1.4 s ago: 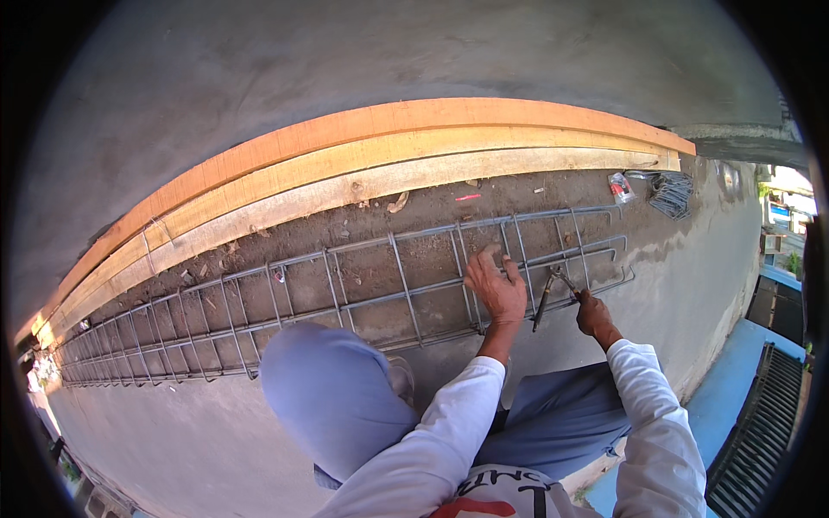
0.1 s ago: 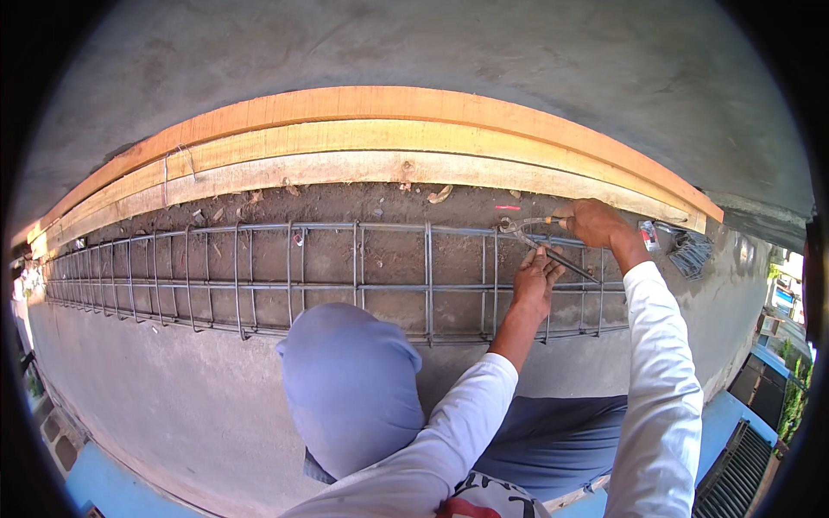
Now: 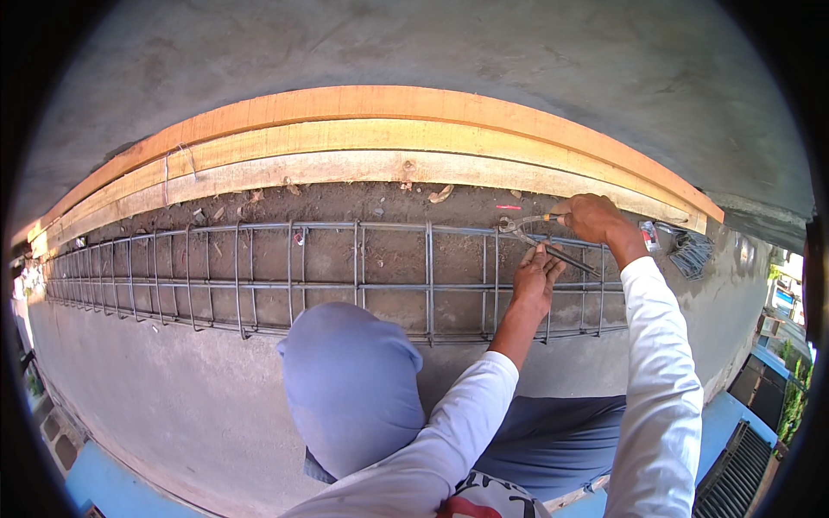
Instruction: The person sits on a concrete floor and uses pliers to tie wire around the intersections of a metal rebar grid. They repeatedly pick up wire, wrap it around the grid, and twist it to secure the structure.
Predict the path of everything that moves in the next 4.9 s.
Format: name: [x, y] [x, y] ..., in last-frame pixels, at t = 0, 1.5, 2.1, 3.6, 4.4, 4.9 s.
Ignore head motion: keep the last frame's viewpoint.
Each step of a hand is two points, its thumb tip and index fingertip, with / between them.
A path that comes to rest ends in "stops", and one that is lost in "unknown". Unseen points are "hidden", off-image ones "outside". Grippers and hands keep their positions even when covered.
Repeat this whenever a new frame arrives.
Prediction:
metal pliers with black and yellow handles: [539, 232] [544, 222] [538, 217] [533, 210] [537, 219] [542, 231]
left hand: [539, 246]/[547, 242] [503, 207]/[534, 204] [510, 201]/[535, 195] [503, 203]/[537, 209] [505, 213]/[525, 200] [514, 219]/[541, 222]
right hand: [564, 220]/[558, 215] [548, 229]/[577, 235] [568, 207]/[565, 193] [571, 198]/[568, 189] [570, 215]/[560, 190] [555, 240]/[583, 254]

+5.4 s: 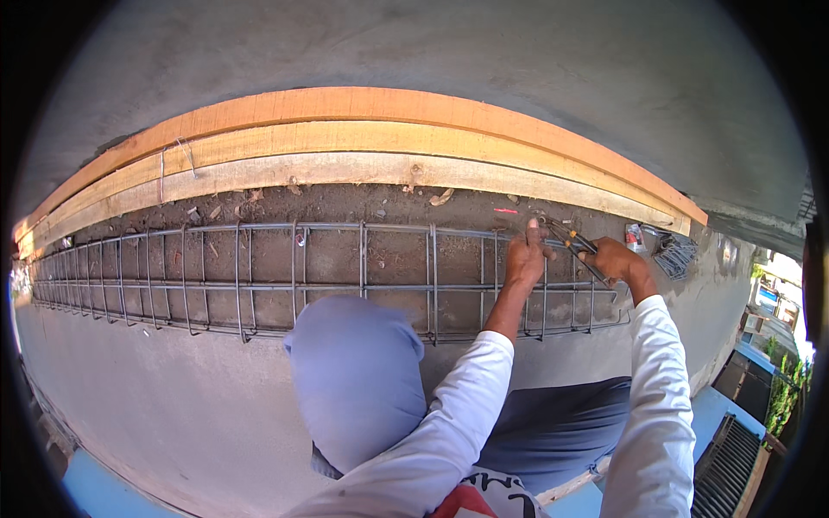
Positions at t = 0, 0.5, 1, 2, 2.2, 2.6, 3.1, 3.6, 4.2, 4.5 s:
metal pliers with black and yellow handles: [570, 238] [581, 275] stops
thin tie wire: [534, 223] [567, 260] [584, 247] [488, 282] [482, 294] [489, 281] [480, 276] [482, 282] stops
left hand: [534, 219]/[545, 236] [566, 264]/[558, 276] [581, 270]/[579, 263] [485, 257]/[475, 248] [484, 260]/[478, 254] [489, 266]/[487, 258] [491, 265]/[487, 257] [487, 283]/[482, 280] [482, 294]/[481, 286] [476, 287]/[472, 272]
right hand: [582, 258]/[591, 264] [577, 265]/[572, 260] [608, 237]/[599, 232] [503, 305]/[496, 305] [490, 318]/[483, 317] [494, 299]/[486, 291] [480, 289]/[475, 282] [477, 284]/[471, 282] [482, 280]/[480, 290] [479, 282]/[482, 287]

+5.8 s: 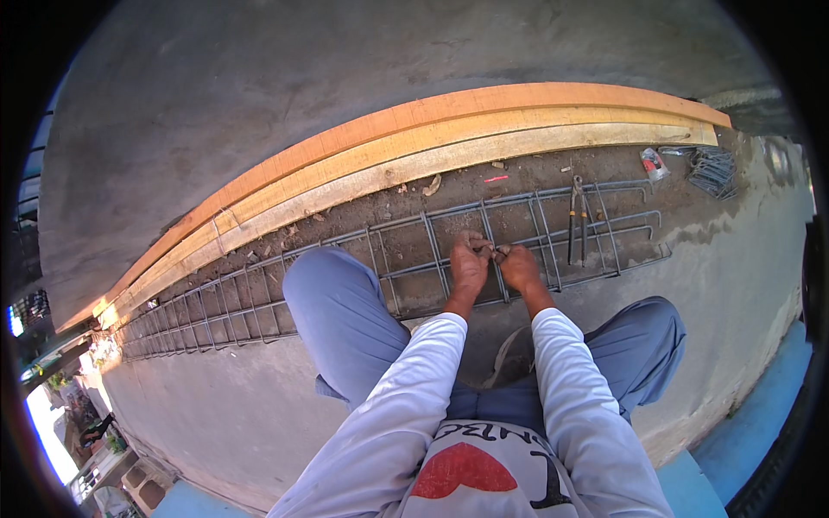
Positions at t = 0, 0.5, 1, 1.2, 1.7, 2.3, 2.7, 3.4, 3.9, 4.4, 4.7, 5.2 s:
metal pliers with black and yellow handles: [578, 215] [578, 215] [578, 215] [578, 215] [578, 215] [578, 215] [578, 215] [570, 205] [526, 224] [526, 229] [529, 245] [540, 255]
left hand: [487, 248]/[478, 238] [482, 245]/[475, 237] [487, 257]/[482, 242] [491, 257]/[482, 241] [495, 251]/[479, 239] [491, 251]/[482, 240] [492, 254]/[485, 244] [504, 265]/[502, 262] [519, 263]/[521, 260] [520, 257]/[522, 256] [499, 246]/[524, 252] [498, 226]/[511, 228]
right hand: [492, 253]/[496, 252] [493, 254]/[497, 255] [505, 262]/[507, 261] [508, 252]/[513, 250] [497, 229]/[496, 226] [507, 249]/[510, 251] [505, 235]/[506, 245] [577, 225]/[571, 209] [541, 221]/[522, 216] [544, 231]/[524, 220] [547, 242]/[548, 234] [526, 258]/[536, 259]

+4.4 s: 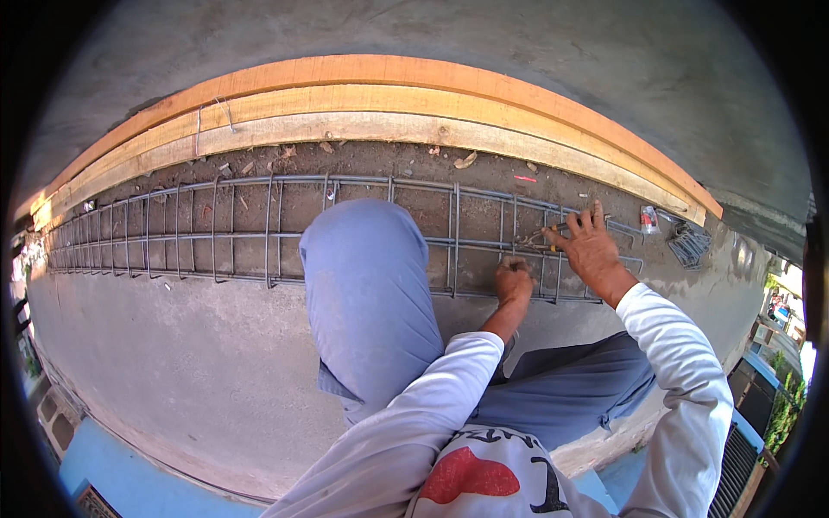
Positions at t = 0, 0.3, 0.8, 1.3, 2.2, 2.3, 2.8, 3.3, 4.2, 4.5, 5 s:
metal pliers with black and yellow handles: [549, 240] [545, 254] [554, 267] [540, 240] [553, 246] [550, 253] [552, 256] [557, 273] [580, 268] [611, 273] [533, 374]
thin tie wire: [512, 254] hidden hidden hidden hidden hidden hidden hidden [564, 242] [569, 255] [485, 352]
left hand: [524, 261]/[524, 259] [513, 244]/[526, 257] [516, 224]/[529, 232] [507, 222]/[522, 231] [516, 220]/[538, 228] [524, 225]/[546, 235] [524, 223]/[535, 235] [527, 232]/[543, 243] [571, 239]/[570, 254] [574, 239]/[570, 262] [477, 331]/[498, 344]
right hand: [569, 249]/[551, 231] [566, 258]/[566, 251] [546, 267]/[547, 269] [559, 259]/[569, 253] [575, 257]/[581, 253] [573, 267]/[587, 266] [574, 269]/[585, 249] [565, 282]/[575, 301] [568, 297]/[570, 303] [586, 307]/[586, 309] [505, 407]/[509, 397]

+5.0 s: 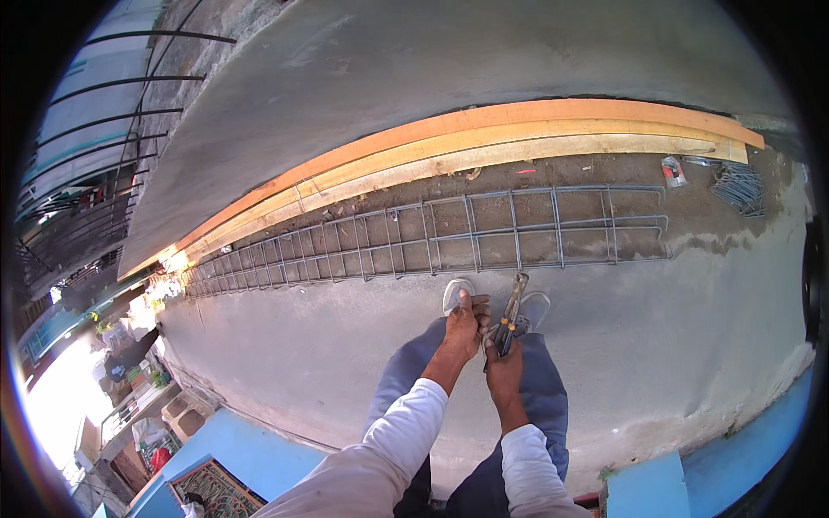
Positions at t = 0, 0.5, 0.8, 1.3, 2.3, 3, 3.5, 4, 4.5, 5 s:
metal pliers with black and yellow handles: [509, 320] [517, 405] [504, 442] [407, 477] [386, 436] [399, 502] [391, 269] [370, 261] hidden hidden
thin tie wire: [477, 306] [454, 397] [441, 432] [369, 458] [248, 406] [307, 322] [347, 271] [388, 218] [481, 228] [483, 264]
left hand: [465, 291]/[491, 301] [451, 392]/[464, 394] [422, 428]/[445, 421] [346, 439]/[359, 437] [246, 405]/[256, 413] [299, 498]/[293, 501] [348, 272]/[355, 274] [389, 209]/[393, 206] [485, 219]/[485, 218] [482, 256]/[482, 250]
right hand: [490, 343]/[499, 338] [489, 433]/[492, 434] [482, 470]/[487, 471] [401, 498]/[408, 499] [383, 461]/[411, 452] outside [391, 287]/[410, 281] [387, 231]/[379, 225] [480, 239]/[480, 231] [485, 277]/[487, 272]

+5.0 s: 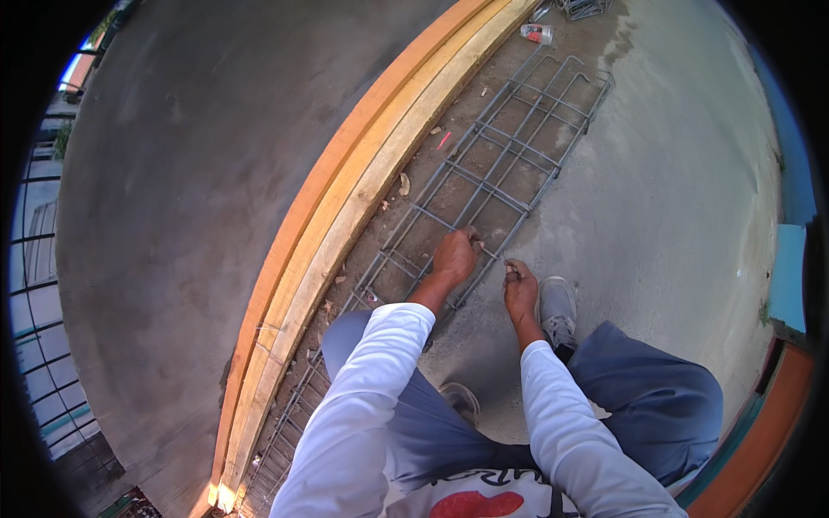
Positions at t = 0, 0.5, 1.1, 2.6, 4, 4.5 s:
left hand: [483, 245]/[478, 241] [493, 250]/[491, 245] [491, 285]/[498, 272] [495, 280]/[494, 277] [492, 259]/[489, 253] [497, 260]/[490, 253]
right hand: [508, 268]/[506, 263] [501, 260]/[498, 256] [499, 259]/[495, 256] [501, 263]/[505, 257] [516, 269]/[515, 270] [501, 249]/[506, 242]

